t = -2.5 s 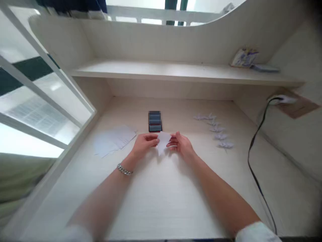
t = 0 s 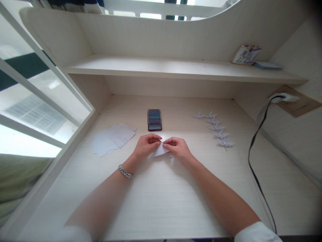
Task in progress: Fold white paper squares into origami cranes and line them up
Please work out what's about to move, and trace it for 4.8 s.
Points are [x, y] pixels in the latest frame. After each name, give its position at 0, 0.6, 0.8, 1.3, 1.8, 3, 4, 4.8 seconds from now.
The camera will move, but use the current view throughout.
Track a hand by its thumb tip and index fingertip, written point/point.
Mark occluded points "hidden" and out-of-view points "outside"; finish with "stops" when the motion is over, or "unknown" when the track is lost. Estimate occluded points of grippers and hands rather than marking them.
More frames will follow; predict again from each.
folded white origami paper: [161, 150] [162, 150] [161, 150] [160, 146] [161, 146] [159, 143] stops

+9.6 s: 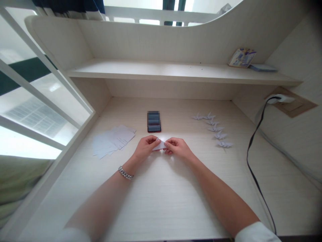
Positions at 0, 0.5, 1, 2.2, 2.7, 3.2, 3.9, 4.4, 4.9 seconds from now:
folded white origami paper: [160, 145] [161, 150] [158, 145] [164, 148] [163, 148] [163, 148] [163, 139] [161, 144] [159, 142]
left hand: [161, 141]/[160, 143] [163, 144]/[163, 145] [159, 139]/[158, 141] [159, 146]/[163, 145] [160, 146]/[163, 144] [161, 144]/[163, 144] [164, 144]/[162, 144] [163, 147]/[163, 146] [162, 146]/[163, 145]

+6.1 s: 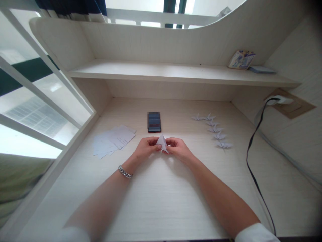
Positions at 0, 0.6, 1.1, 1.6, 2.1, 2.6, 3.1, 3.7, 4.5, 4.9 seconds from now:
folded white origami paper: [163, 143] [164, 142] [166, 142] [165, 146] [166, 146] [167, 148] [167, 148] [165, 147] [165, 138] [162, 142]
right hand: [164, 148]/[161, 143] [167, 145]/[163, 141] [168, 142]/[164, 139] [166, 145]/[163, 142] [167, 146]/[163, 142] [166, 147]/[165, 143] [166, 146]/[165, 143] [166, 144]/[165, 142] [168, 140]/[169, 133] [166, 142]/[165, 137]

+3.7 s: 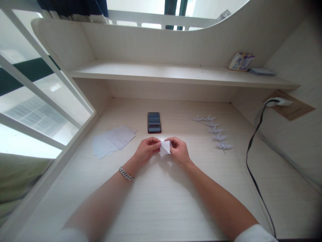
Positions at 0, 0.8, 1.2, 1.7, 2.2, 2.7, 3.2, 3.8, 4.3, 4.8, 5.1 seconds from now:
folded white origami paper: [165, 147] [165, 139] [162, 142] [162, 144] [163, 145] [163, 146] [163, 146] [164, 147] [165, 146] stops
left hand: [161, 144]/[161, 143] [164, 146]/[163, 144] [164, 145]/[162, 142] [164, 145]/[163, 139] [164, 145]/[164, 139] [165, 145]/[164, 140] [166, 146]/[164, 140] [165, 147]/[165, 141] [167, 149]/[164, 142] [164, 143]/[161, 148] [166, 146]/[163, 148]
right hand: [166, 145]/[165, 143] [168, 141]/[169, 134] [166, 142]/[165, 138] [166, 142]/[165, 137] [166, 142]/[165, 138] [166, 142]/[164, 140] [166, 142]/[164, 141] [166, 142]/[164, 140] [168, 140]/[167, 140] stops

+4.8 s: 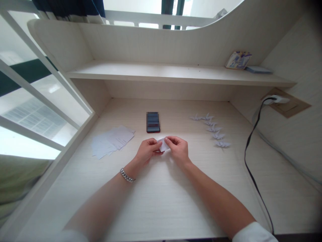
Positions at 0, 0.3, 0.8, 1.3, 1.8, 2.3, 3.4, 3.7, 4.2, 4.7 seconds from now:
folded white origami paper: [164, 145] [165, 144] [160, 138] [161, 138] [159, 138] [160, 139] [161, 140] [161, 141] stops
right hand: [167, 139]/[166, 138] [167, 138]/[166, 138] [162, 144]/[162, 142] [162, 141]/[164, 146] [164, 141]/[164, 139] [164, 142]/[164, 140] [164, 142]/[166, 145] [165, 141]/[165, 142] [166, 138]/[164, 142] [168, 137]/[165, 139]

